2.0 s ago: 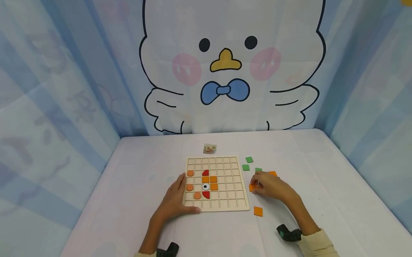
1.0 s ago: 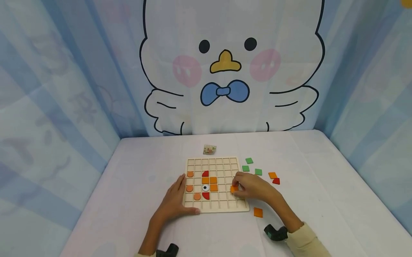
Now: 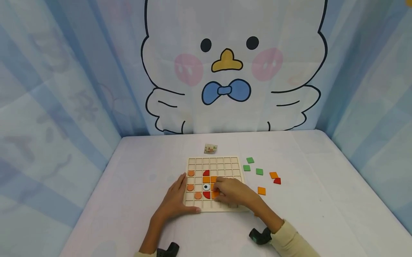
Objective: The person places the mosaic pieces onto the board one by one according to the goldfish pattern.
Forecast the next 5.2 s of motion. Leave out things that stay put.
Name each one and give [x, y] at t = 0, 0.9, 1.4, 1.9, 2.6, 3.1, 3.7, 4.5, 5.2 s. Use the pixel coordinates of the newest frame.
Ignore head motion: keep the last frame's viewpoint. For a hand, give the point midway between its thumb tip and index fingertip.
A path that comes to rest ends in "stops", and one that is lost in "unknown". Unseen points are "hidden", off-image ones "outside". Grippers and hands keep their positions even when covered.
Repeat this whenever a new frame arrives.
orange square tile: [261, 191] [261, 191] [261, 191] [261, 191] [261, 190] [257, 186] [251, 182] [229, 180] [222, 180]
right hand: [215, 195] [219, 191] [230, 183] [246, 181] [261, 189] [258, 186] [252, 183] [228, 181] [222, 180]

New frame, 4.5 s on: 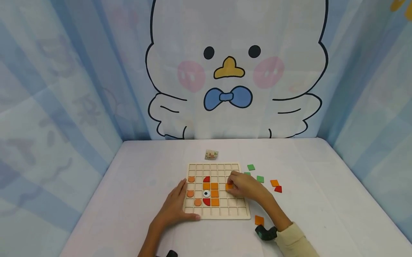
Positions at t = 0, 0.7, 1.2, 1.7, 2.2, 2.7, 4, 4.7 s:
orange square tile: [259, 221] [259, 221] [259, 221] [259, 221] [259, 221] [259, 221] [259, 220] [261, 212]
right hand: [229, 187] [223, 186] [222, 186] [224, 185] [236, 184] [248, 191] [256, 216] [259, 213]

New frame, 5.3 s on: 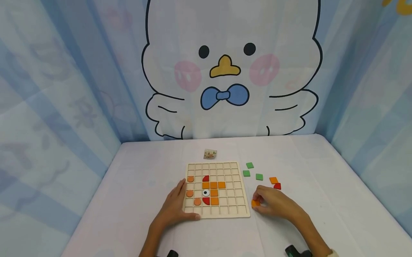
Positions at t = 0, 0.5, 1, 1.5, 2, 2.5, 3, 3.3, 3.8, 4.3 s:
orange square tile: [256, 203] [245, 197] [234, 193] [225, 192] stops
right hand: [254, 204] [243, 198] [232, 194] [223, 193] [221, 192] [223, 191] [242, 181] [259, 177] [271, 179] [272, 179]

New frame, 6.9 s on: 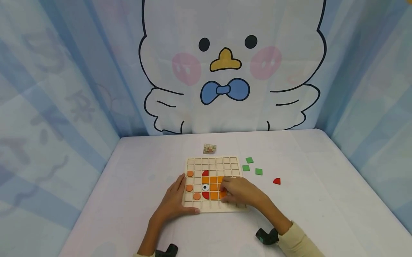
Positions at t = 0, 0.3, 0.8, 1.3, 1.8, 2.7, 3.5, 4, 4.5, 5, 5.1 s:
green square tile: [246, 168] [246, 168] [246, 168] [246, 168] [246, 168] [245, 166] [228, 165] stops
right hand: [222, 195] [223, 193] [240, 171] [246, 169] [246, 169] [244, 167] [228, 166] [227, 166] [238, 160] [250, 160] [249, 160]

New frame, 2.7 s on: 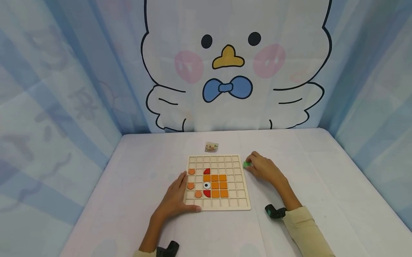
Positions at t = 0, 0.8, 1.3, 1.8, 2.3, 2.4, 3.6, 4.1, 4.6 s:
green square tile: [247, 165] [230, 164] stops
green square tile: [251, 158] [251, 158] [251, 158] [251, 159] [251, 159] [251, 158] [238, 165] [231, 169] [229, 170]
right hand: [246, 165] [230, 164] [229, 164] [240, 159] [252, 158] [251, 158] [239, 164] [231, 170] [229, 170]

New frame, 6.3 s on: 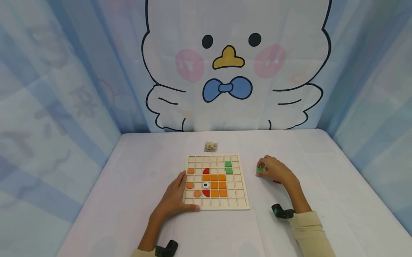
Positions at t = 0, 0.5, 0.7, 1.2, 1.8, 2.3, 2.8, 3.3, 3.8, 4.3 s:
green square tile: [260, 169] [259, 169] [256, 169] [244, 169] [236, 169] stops
red quarter-circle tile: [277, 181] [277, 181] [277, 181] [277, 181] [277, 181] [277, 181] [277, 181] [277, 181] [277, 180] [269, 178]
right hand: [257, 171] [258, 170] [255, 170] [243, 169] [235, 170] [236, 171] [246, 170] [262, 177] [276, 181] [267, 178]

